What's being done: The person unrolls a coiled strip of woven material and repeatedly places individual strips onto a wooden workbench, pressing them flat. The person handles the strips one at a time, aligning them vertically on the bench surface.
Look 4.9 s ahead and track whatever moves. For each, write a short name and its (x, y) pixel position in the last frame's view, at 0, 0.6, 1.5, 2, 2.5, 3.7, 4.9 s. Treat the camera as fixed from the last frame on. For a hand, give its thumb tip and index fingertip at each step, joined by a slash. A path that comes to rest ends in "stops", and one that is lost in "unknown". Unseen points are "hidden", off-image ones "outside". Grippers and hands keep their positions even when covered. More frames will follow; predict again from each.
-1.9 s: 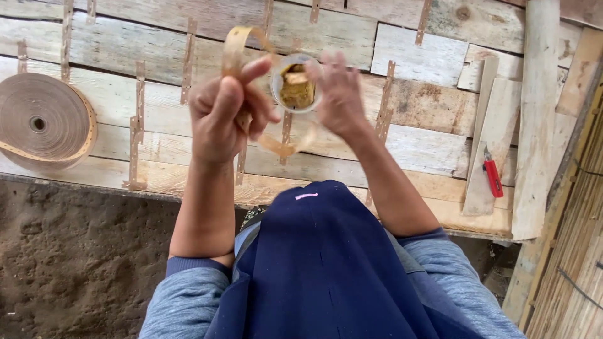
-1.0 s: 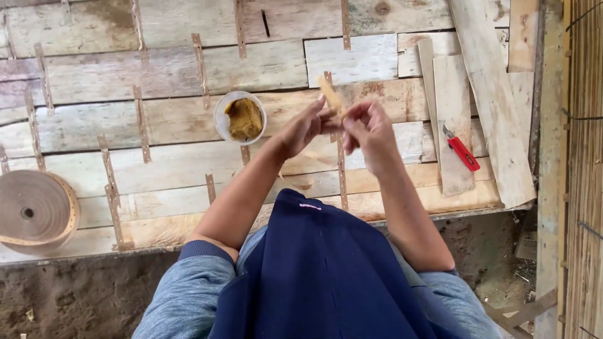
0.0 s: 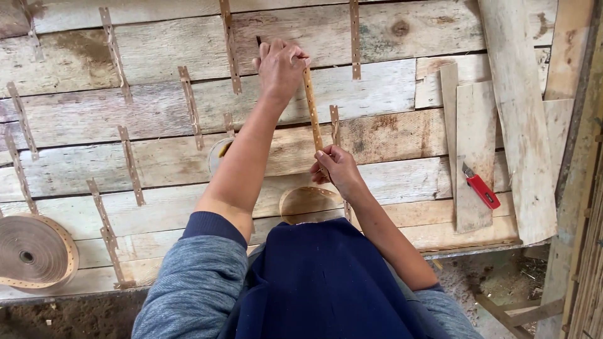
perforated brown paper tape strip: (317, 137) (314, 135) (313, 136) (312, 137) (314, 139) (313, 145) (324, 160)
left hand: (309, 63)/(302, 58) (305, 62)/(297, 51) (308, 81)/(307, 55) (314, 95)/(307, 56) (311, 104)/(311, 85) (322, 135)/(311, 85) (322, 131)/(297, 77)
right hand: (318, 152)/(318, 160) (314, 149)/(314, 157) (313, 149)/(312, 158) (312, 149)/(312, 158) (313, 148)/(310, 156) (313, 145)/(311, 154) (299, 73)/(332, 52)

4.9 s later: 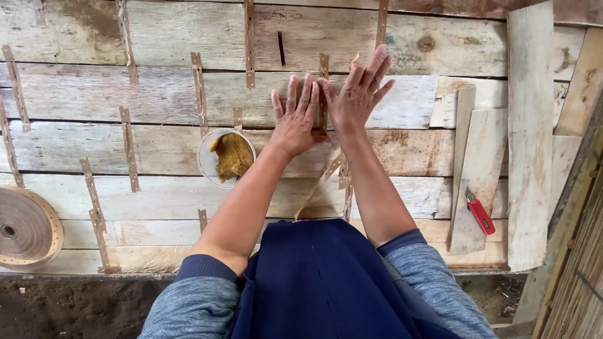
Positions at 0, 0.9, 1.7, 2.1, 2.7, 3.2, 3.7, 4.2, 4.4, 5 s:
perforated brown paper tape strip: (330, 169) (332, 153) (327, 177) (314, 203) (294, 198) (238, 201) (224, 161) (242, 137) (218, 132) (187, 210)
left hand: (332, 141)/(315, 83) (332, 139)/(319, 83) (332, 152)/(323, 87) (331, 117)/(321, 83) (294, 224)/(288, 184) (212, 224)/(212, 226) (196, 181)/(191, 197) (201, 173)/(205, 152) (175, 183)/(180, 166) (195, 270)/(193, 261)
right hand: (317, 79)/(354, 62) (311, 67)/(357, 45) (314, 133)/(349, 112) (322, 157)/(339, 149) (309, 196)/(304, 189) (280, 175)/(277, 175) (300, 117)/(339, 104) (223, 184)/(211, 157) (219, 185)/(214, 154) (226, 203)/(206, 202)

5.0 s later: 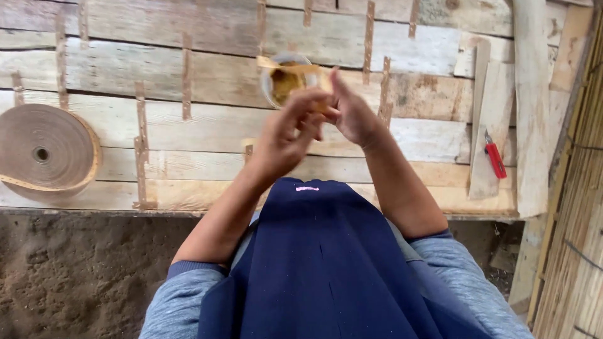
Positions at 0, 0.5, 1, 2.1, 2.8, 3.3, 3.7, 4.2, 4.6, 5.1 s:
perforated brown paper tape strip: (306, 72) (452, 103) (487, 129) (459, 72) (465, 68) (462, 75) (462, 74) (461, 74) (463, 73) (467, 73)
left hand: (319, 117)/(327, 97) (423, 150)/(432, 134) (500, 101)/(505, 100) (464, 31)/(459, 27) (467, 35)/(477, 22) (466, 45)/(473, 22) (464, 52)/(468, 26) (460, 51)/(468, 24) (463, 48)/(470, 22) (465, 57)/(477, 34)
right hand: (331, 78)/(298, 94) (456, 125)/(439, 132) (477, 150)/(467, 154) (457, 87)/(456, 94) (458, 85)/(458, 93) (458, 86)/(460, 94) (462, 83)/(463, 94) stops

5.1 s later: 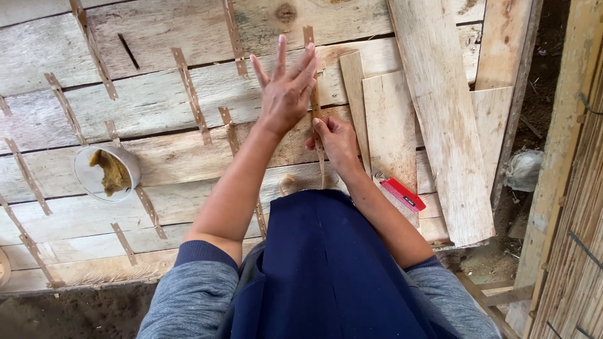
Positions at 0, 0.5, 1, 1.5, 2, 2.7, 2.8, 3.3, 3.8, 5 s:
perforated brown paper tape strip: (316, 105) (318, 117) (320, 125) (317, 127) (331, 132) outside outside (385, 61) (383, 98) (215, 231)
left hand: (313, 82)/(317, 51) (321, 91)/(319, 58) (328, 122)/(321, 61) (330, 124)/(319, 61) (326, 121)/(303, 54) (327, 120)/(310, 53) (327, 121)/(308, 52) (323, 112)/(304, 51) (295, 126)/(316, 58) (186, 228)/(181, 215)
right hand: (314, 119)/(318, 134) (316, 123)/(318, 135) (316, 125)/(315, 136) (307, 129)/(305, 132) (324, 60)/(359, 40) (302, 13)/outside (305, 18)/outside (310, 89)/(347, 47) (312, 118)/(346, 88) (221, 239)/(211, 215)

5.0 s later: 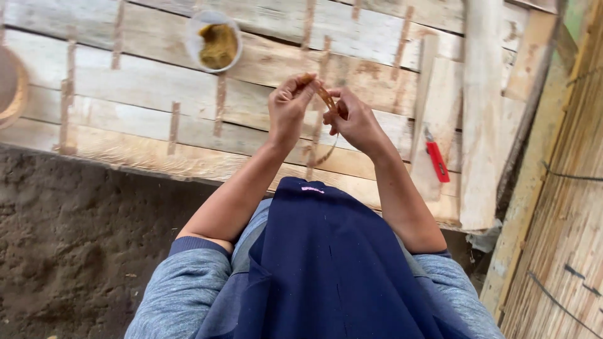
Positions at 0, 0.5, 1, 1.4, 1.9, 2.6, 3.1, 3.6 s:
perforated brown paper tape strip: (329, 102) (215, 83) (286, 132) (294, 101) (312, 109) (254, 77) (369, 126) (409, 158)
clear plastic cup with yellow sponge: (213, 41) (222, 45) (282, 112) (280, 102) stops
left hand: (319, 81)/(316, 71) (207, 62)/(206, 55) (285, 81)/(287, 78) (256, 78)/(257, 73) (256, 89)/(259, 88) (221, 43)/(223, 39) (377, 121)/(390, 93) (415, 141)/(415, 144)
right hand: (324, 116)/(325, 92) (239, 56)/(241, 53) (295, 105)/(307, 98) (326, 119)/(334, 104) (257, 128)/(269, 97) (255, 128)/(280, 94) (354, 145)/(352, 144) (403, 170)/(400, 177)

